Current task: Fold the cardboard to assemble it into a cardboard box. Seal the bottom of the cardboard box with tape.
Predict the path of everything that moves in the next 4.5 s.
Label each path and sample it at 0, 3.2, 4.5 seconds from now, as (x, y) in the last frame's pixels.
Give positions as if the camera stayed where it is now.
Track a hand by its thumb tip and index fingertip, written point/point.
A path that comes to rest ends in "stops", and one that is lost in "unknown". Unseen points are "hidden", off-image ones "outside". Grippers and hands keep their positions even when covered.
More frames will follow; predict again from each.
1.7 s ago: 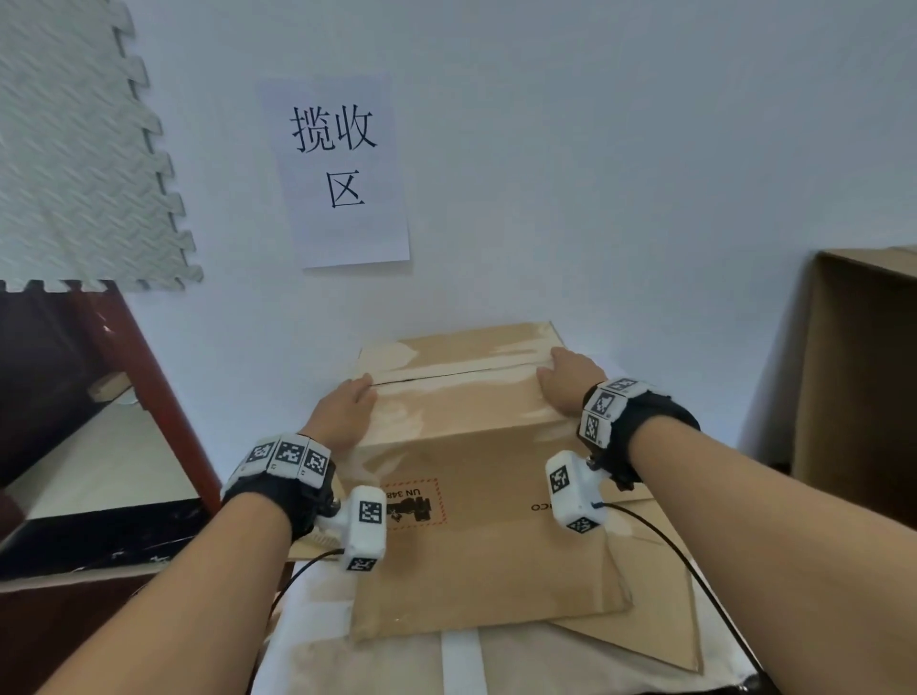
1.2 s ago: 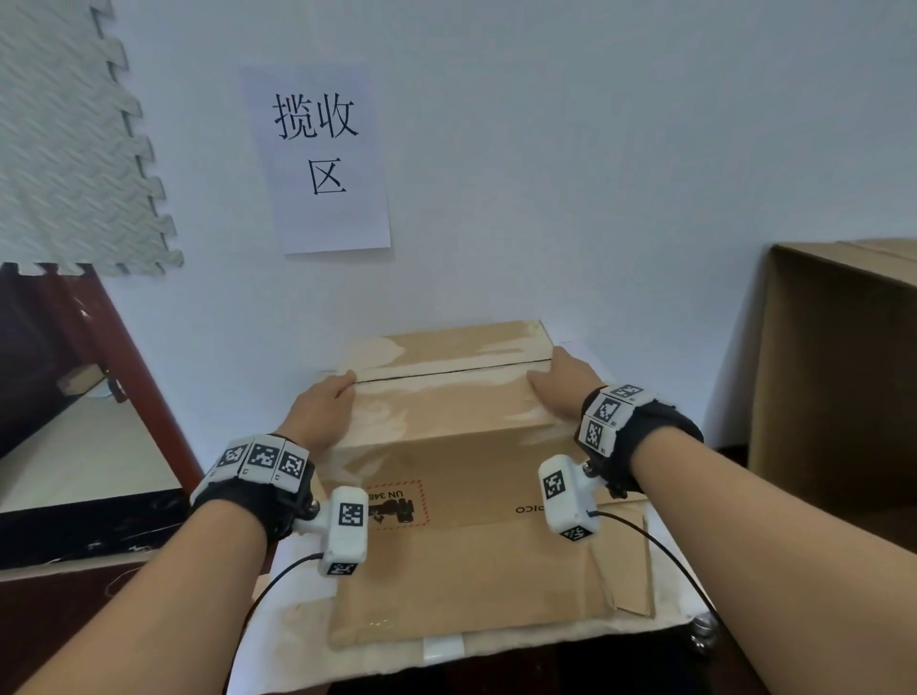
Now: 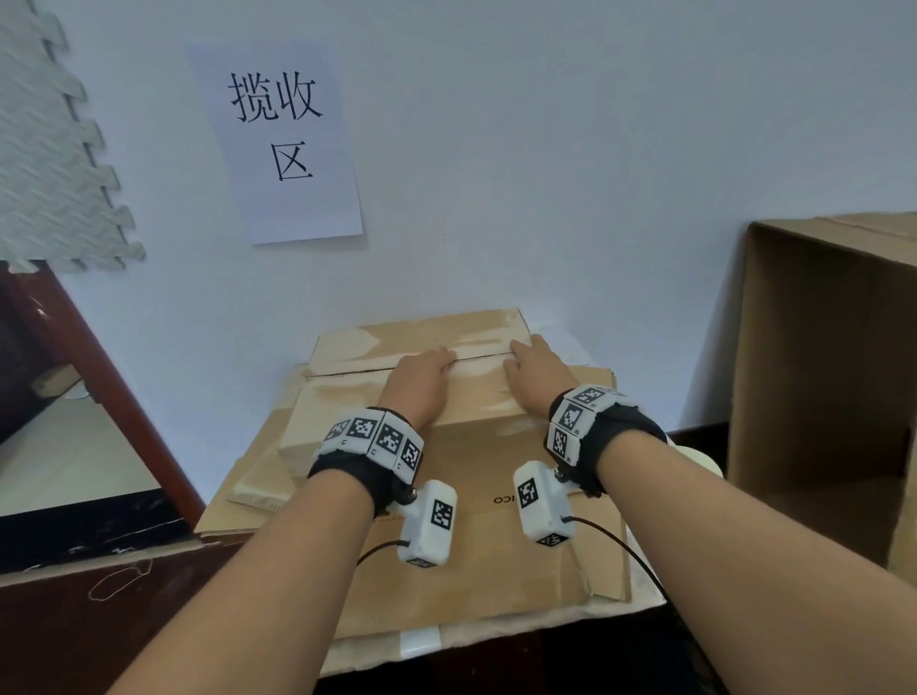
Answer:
roll of clear packing tape: (696, 463) hidden (505, 324)
right hand: (518, 355)/(516, 356) (655, 463)/(663, 467) (505, 316)/(514, 292)

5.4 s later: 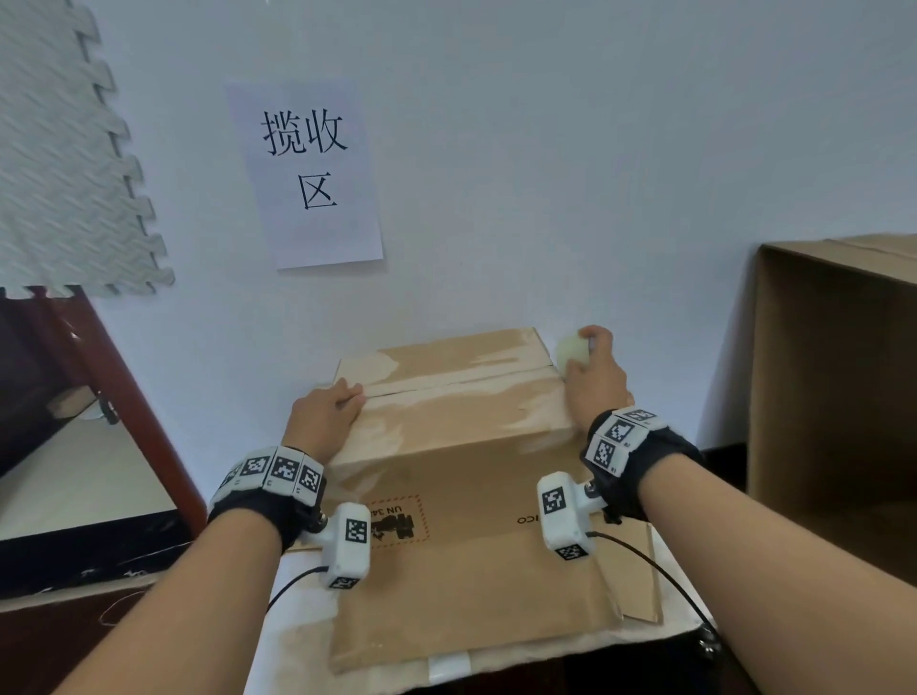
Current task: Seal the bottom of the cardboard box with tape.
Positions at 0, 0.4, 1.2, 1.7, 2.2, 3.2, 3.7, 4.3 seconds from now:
brown PICO cardboard box: (458, 470) (459, 468) (465, 477) (464, 485) (468, 490) stops
roll of clear packing tape: (575, 357) (576, 365) (587, 372) (467, 354) (402, 384) (397, 388) (398, 388) (383, 386)
left hand: (363, 395)/(359, 386) (361, 395)/(359, 388) (362, 404)/(360, 396) (363, 405)/(360, 399) (358, 406)/(358, 397) (329, 351)/(339, 369) (352, 364)/(357, 374) (350, 379)/(355, 384)
right hand: (585, 363)/(583, 333) (584, 362)/(591, 342) (591, 371)/(596, 347) (484, 317)/(468, 305) (358, 350)/(370, 361) (354, 354)/(364, 362) (355, 348)/(364, 366) (347, 346)/(382, 369)

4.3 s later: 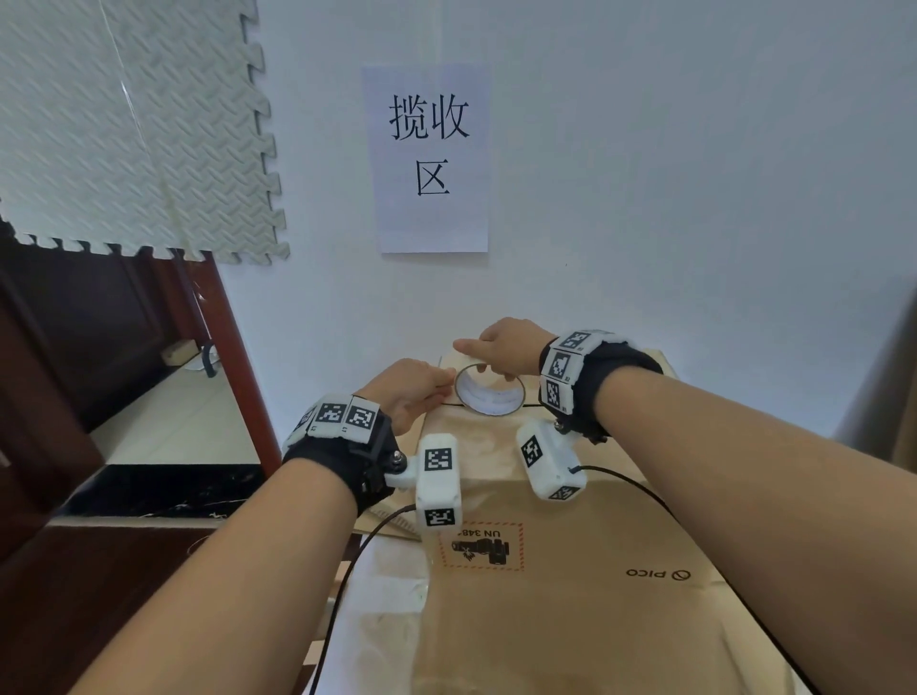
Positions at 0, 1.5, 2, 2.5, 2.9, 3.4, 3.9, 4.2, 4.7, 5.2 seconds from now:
roll of clear packing tape: (490, 385) (543, 383) (529, 385) (499, 385) (487, 385) (485, 388) stops
left hand: (454, 373)/(456, 378) (446, 389)/(445, 386) (423, 367)/(424, 382) (408, 381)/(410, 394) (408, 394)/(409, 407) (408, 397)/(410, 411) (429, 415)/(428, 429) (429, 414)/(435, 437) (429, 410)/(439, 419) (454, 418)/(459, 446)
right hand: (458, 339)/(491, 367) (516, 341)/(534, 345) (507, 343)/(516, 354) (480, 340)/(489, 355) (474, 354)/(477, 358) stops

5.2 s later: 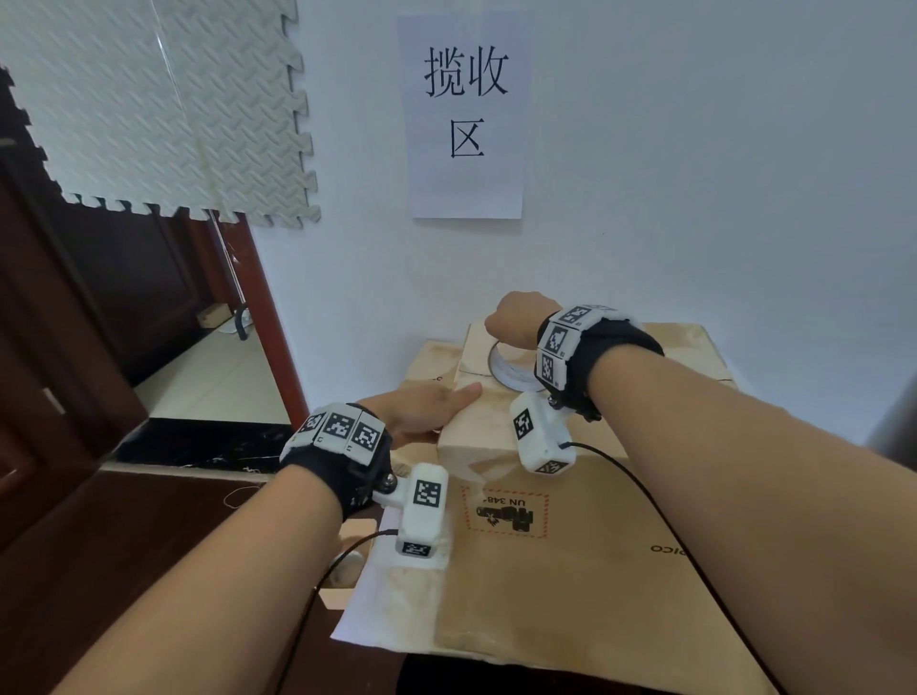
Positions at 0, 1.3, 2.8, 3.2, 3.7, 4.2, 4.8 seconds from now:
roll of clear packing tape: (517, 363) (546, 358) (638, 359) (635, 356) (620, 359) (634, 361) (674, 358)
left hand: (482, 385)/(486, 413) (484, 382)/(484, 361) (535, 393)/(524, 362) (543, 391)/(538, 363) (548, 390)/(542, 370) (548, 393)/(545, 365) (550, 392)/(550, 364)
right hand: (505, 326)/(511, 331) (498, 309)/(527, 335) (584, 312)/(583, 315) (568, 315)/(600, 306) (590, 367)/(608, 322) (626, 340)/(620, 325) (665, 354)/(666, 330)

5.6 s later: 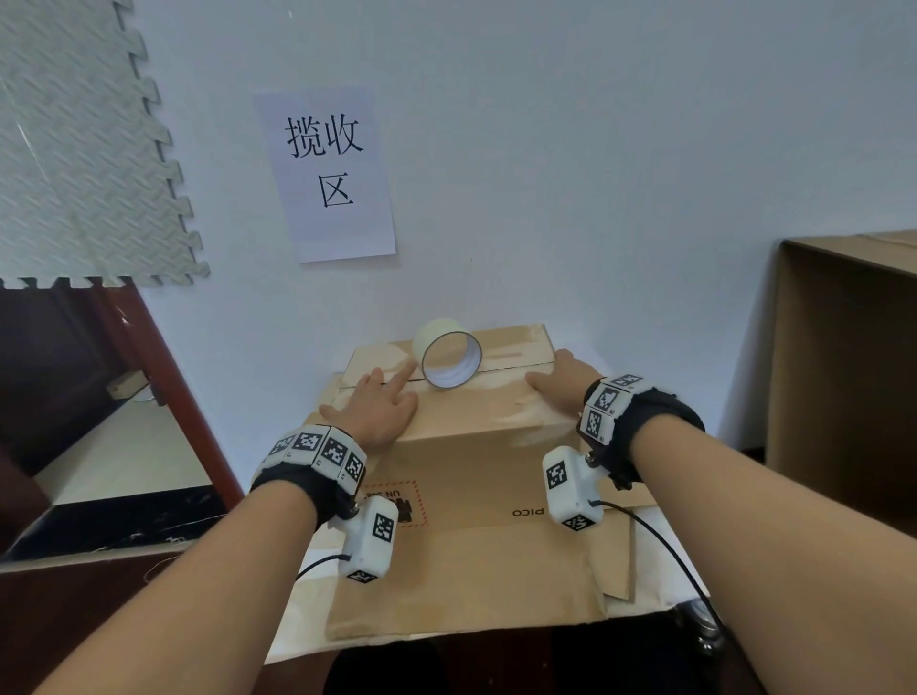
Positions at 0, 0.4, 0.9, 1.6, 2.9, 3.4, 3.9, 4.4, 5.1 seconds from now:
brown PICO cardboard box: (458, 459) (457, 463) (444, 435) (439, 442) (451, 420) (459, 422) (455, 427) (451, 426) (449, 422)
roll of clear packing tape: (449, 354) (449, 354) (449, 354) (449, 354) (449, 354) (449, 354) (449, 354) (449, 354) (410, 327)
left hand: (413, 392)/(412, 360) (368, 400)/(333, 400) (375, 355)/(355, 334) (366, 384)/(341, 421) (447, 404)/(404, 392) (445, 391)/(440, 380) (463, 421)/(462, 376) (457, 418)/(469, 391) (446, 419)/(454, 403)
right hand: (532, 374)/(562, 361) (544, 373)/(560, 355) (528, 382)/(538, 342) (526, 389)/(555, 350) (502, 374)/(529, 357) (500, 388)/(530, 372) (499, 389)/(532, 380) (489, 341)/(499, 327) (428, 309)/(433, 319)

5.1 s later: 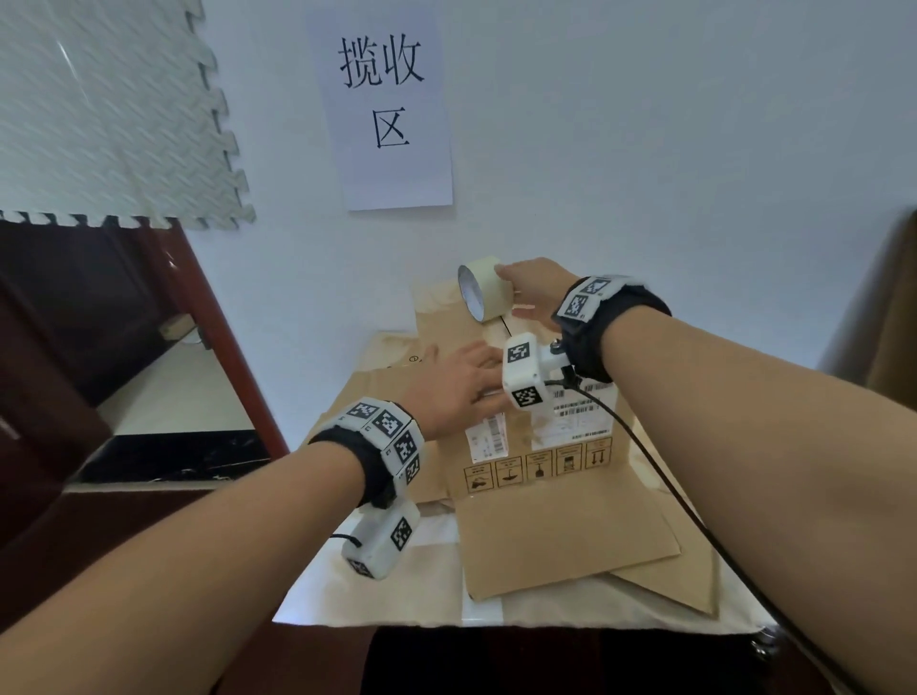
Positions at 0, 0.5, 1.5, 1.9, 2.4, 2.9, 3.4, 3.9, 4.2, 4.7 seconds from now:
roll of clear packing tape: (484, 289) (527, 301) (611, 467) (612, 495) (616, 502) (610, 508) (600, 518) (589, 506) (594, 511) (604, 493)
left hand: (511, 396)/(518, 378) (517, 391)/(527, 371) (523, 390)/(531, 387) (526, 390)/(536, 363) (527, 393)/(523, 351) (531, 397)/(500, 349) (528, 396)/(498, 350) (529, 404)/(498, 347) (532, 362)/(515, 340) (553, 384)/(544, 341)
right hand: (495, 269)/(497, 281) (510, 267)/(515, 297) (547, 344)/(546, 364) (562, 379)/(560, 396) (560, 380)/(559, 398) (555, 390)/(557, 412) (554, 397)/(552, 423) (549, 401)/(552, 427) (545, 391)/(549, 426) (555, 398)/(554, 422)

